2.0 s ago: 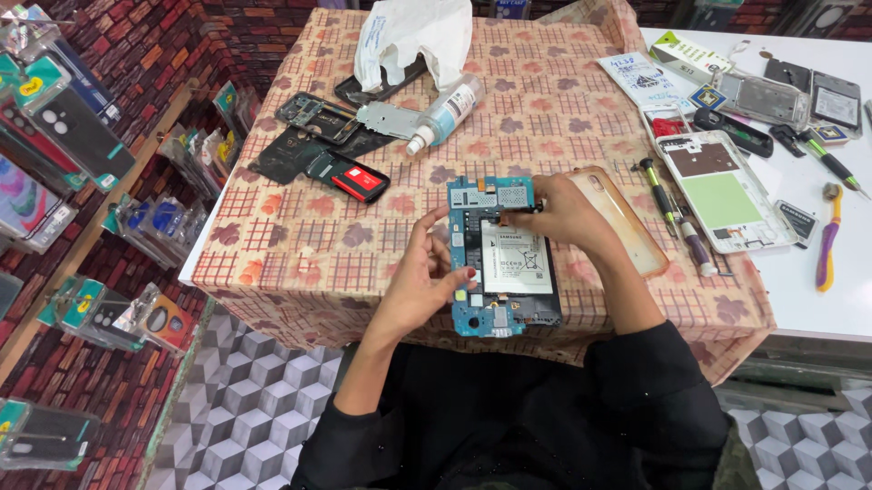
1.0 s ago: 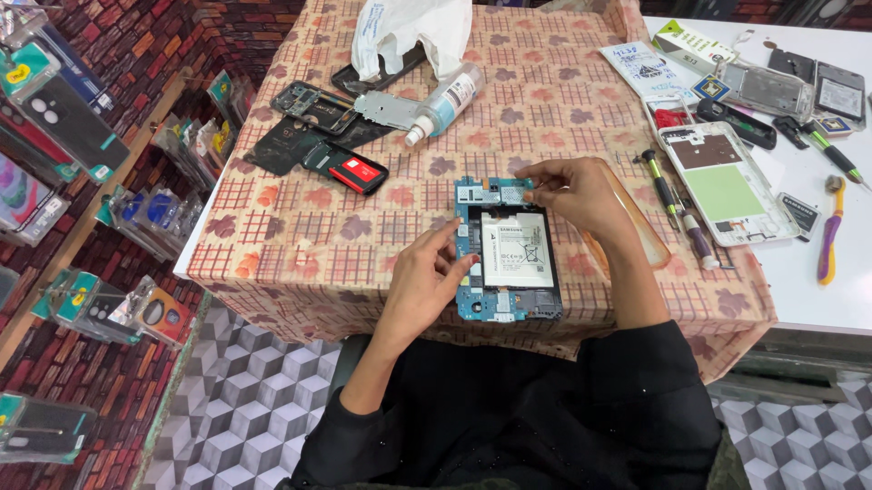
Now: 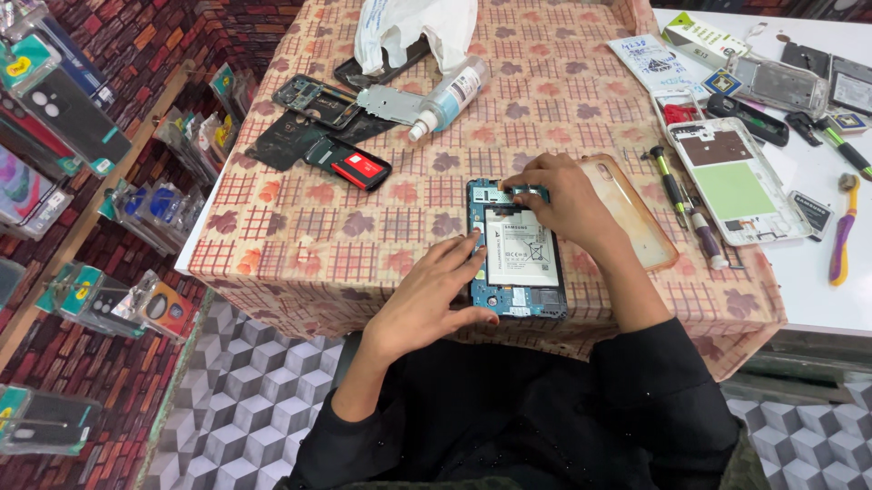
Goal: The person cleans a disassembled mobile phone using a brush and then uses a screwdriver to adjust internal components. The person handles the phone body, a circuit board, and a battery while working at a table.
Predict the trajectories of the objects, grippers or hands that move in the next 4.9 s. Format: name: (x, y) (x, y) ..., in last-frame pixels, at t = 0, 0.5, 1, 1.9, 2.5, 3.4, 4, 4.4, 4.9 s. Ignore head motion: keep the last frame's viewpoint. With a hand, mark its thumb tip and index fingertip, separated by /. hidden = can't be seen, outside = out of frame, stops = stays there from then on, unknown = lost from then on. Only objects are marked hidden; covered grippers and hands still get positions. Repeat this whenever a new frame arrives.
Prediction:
left hand: (496, 322)/(484, 248) (500, 326)/(486, 257) (485, 307)/(493, 264) (491, 313)/(496, 276) (492, 318)/(498, 284) (497, 322)/(499, 286) (503, 305)/(497, 296) (502, 309)/(498, 299) (486, 218)/(476, 187)
right hand: (519, 201)/(509, 184) (523, 203)/(512, 186) (547, 307)/(539, 293) (551, 322)/(541, 312) (546, 318)/(548, 304) (548, 317)/(540, 297) (547, 321)/(539, 302) (535, 319)/(525, 304) (531, 322)/(522, 305)

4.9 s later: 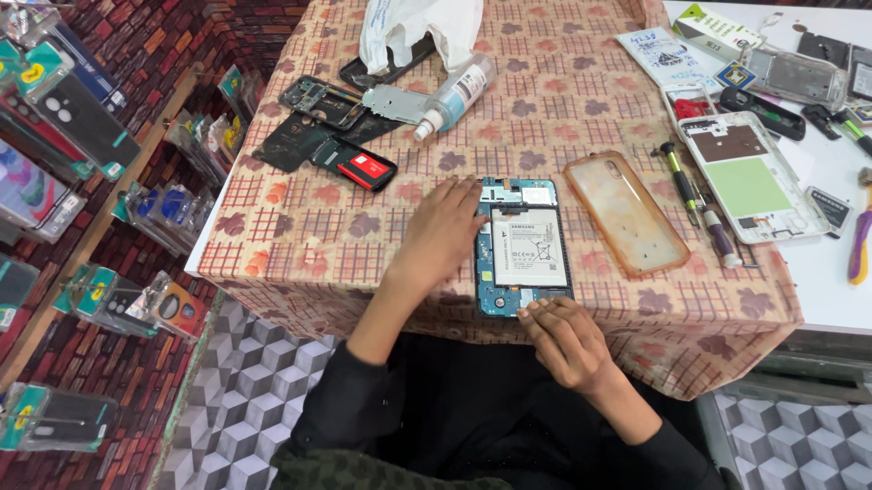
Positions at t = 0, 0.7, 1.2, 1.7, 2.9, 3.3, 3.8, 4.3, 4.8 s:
purple screwdriver with white cap: (717, 230) (717, 230) (717, 230) (717, 230) hidden (719, 211) (726, 202) (703, 203) (671, 206)
left hand: (489, 219)/(479, 188) (494, 245)/(482, 193) (500, 249)/(486, 198) (490, 266)/(486, 179) (496, 283)/(483, 199) stops
right hand: (536, 323)/(526, 307) (540, 319)/(528, 306) (534, 278)/(525, 179) (532, 284)/(521, 179) (700, 187)/(720, 189) (713, 229)/(727, 203) (726, 230)/(710, 207) (695, 202)/(691, 199) (661, 214)/(709, 196)

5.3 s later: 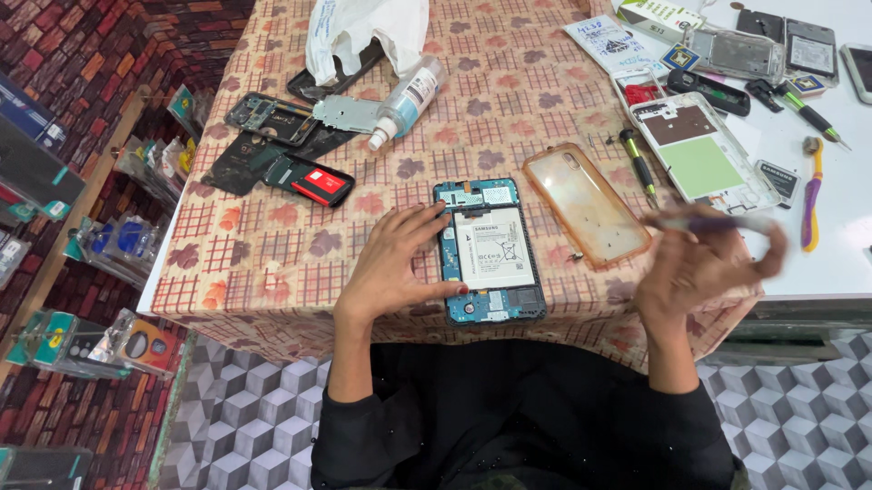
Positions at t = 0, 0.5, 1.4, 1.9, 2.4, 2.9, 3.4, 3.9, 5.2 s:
purple screwdriver with white cap: (702, 223) (576, 269) (603, 277) (707, 189) (729, 199) (768, 219) (696, 204) (674, 219) (690, 214)
left hand: (463, 294)/(444, 216) (463, 294)/(448, 219) (462, 294)/(450, 221) (463, 294)/(444, 210) (464, 290)/(455, 261) (456, 300)/(457, 284) (453, 307)/(456, 286) (452, 309)/(457, 284) (476, 313)/(514, 265)
right hand: (659, 222)/(744, 213) (572, 273)/(572, 241) (597, 276)/(587, 252) (685, 196)/(711, 167) (718, 212)/(768, 174) (739, 240)/(826, 205) (660, 217)/(744, 193) (649, 228)/(721, 209) (658, 222)/(739, 207)

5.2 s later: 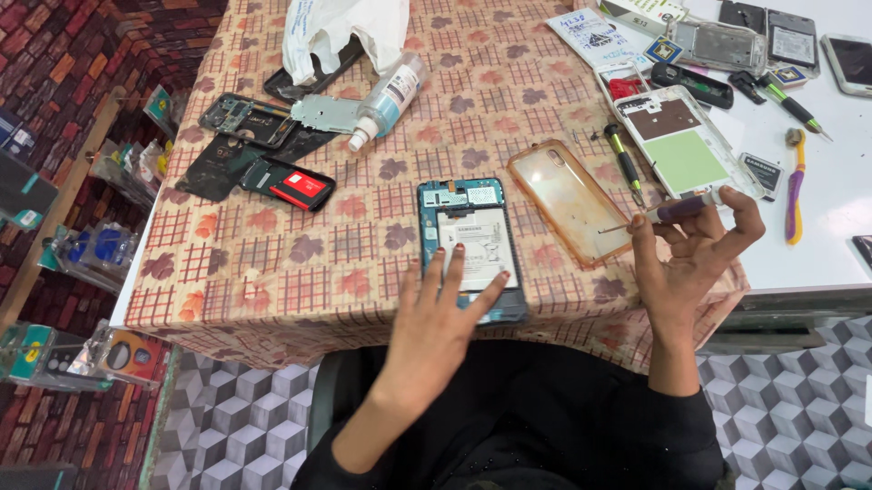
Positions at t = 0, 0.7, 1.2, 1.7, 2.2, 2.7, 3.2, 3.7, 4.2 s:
blue circuit board: (446, 197) (421, 197) (435, 199) (456, 220) stops
open phone body with white battery: (473, 249) (408, 252) (398, 243) (400, 257) stops
purple screwdriver with white cap: (672, 212) (674, 209) (676, 208) (636, 183) (498, 153) (495, 153) stops
left hand: (461, 315)/(498, 266) (411, 293)/(391, 271) (445, 246)/(427, 206) (456, 242)/(449, 219) (457, 240)/(453, 210) (446, 236)/(451, 209) stops
right hand: (641, 218)/(720, 202) (642, 215)/(722, 199) (644, 215)/(728, 198) (602, 195)/(680, 159) (483, 173)/(520, 108) (479, 178)/(512, 109) (476, 181)/(507, 112) stops

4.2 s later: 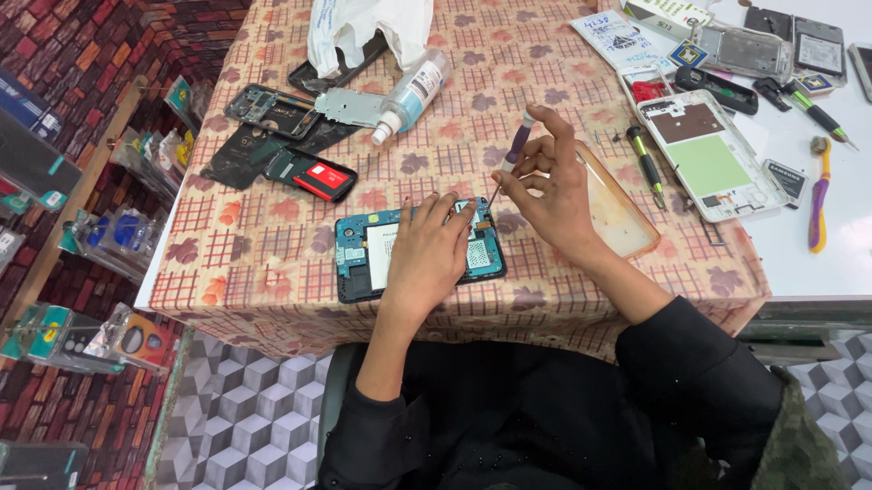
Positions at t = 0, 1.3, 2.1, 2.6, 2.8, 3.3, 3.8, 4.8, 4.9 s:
purple screwdriver with white cap: (516, 150) (492, 172) (498, 169) (531, 172) (652, 167) (690, 193) (654, 205) (633, 163) (585, 149)
right hand: (498, 178)/(533, 109) (482, 187)/(495, 140) (487, 179)/(510, 133) (523, 192)/(552, 155) (624, 186)/(697, 152) (666, 203)/(736, 176) (641, 225)/(699, 179) (618, 172)/(684, 145) (573, 160)/(630, 129)

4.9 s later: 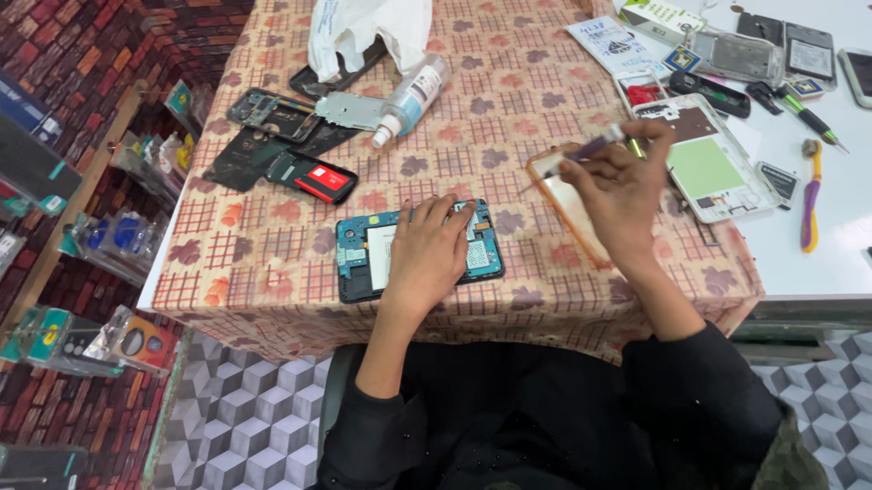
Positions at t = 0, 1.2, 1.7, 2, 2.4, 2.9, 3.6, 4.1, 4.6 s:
blue circuit board: (476, 216) (476, 216) (476, 216) (476, 216) (476, 216) (476, 216) (476, 216) (465, 195) (462, 177)
open phone body with white battery: (418, 250) (418, 250) (418, 250) (418, 250) (418, 250) (418, 250) (418, 250) (430, 235) (499, 222)
purple screwdriver with white cap: (580, 152) (531, 161) (530, 163) (530, 162) (510, 175) (489, 162) (550, 150) (658, 142) (714, 171)
left hand: (461, 232)/(468, 204) (461, 232)/(468, 205) (461, 232)/(467, 204) (461, 232)/(467, 204) (461, 232)/(467, 205) (461, 232)/(467, 206) (458, 262)/(450, 191) (435, 279)/(412, 227) (490, 305)/(489, 275)
right hand: (568, 163)/(624, 133) (522, 169)/(566, 136) (522, 171)/(565, 137) (521, 170)/(564, 137) (503, 185)/(533, 151) (486, 174)/(507, 126) (535, 164)/(589, 128) (630, 152)/(709, 137) (686, 181)/(763, 162)

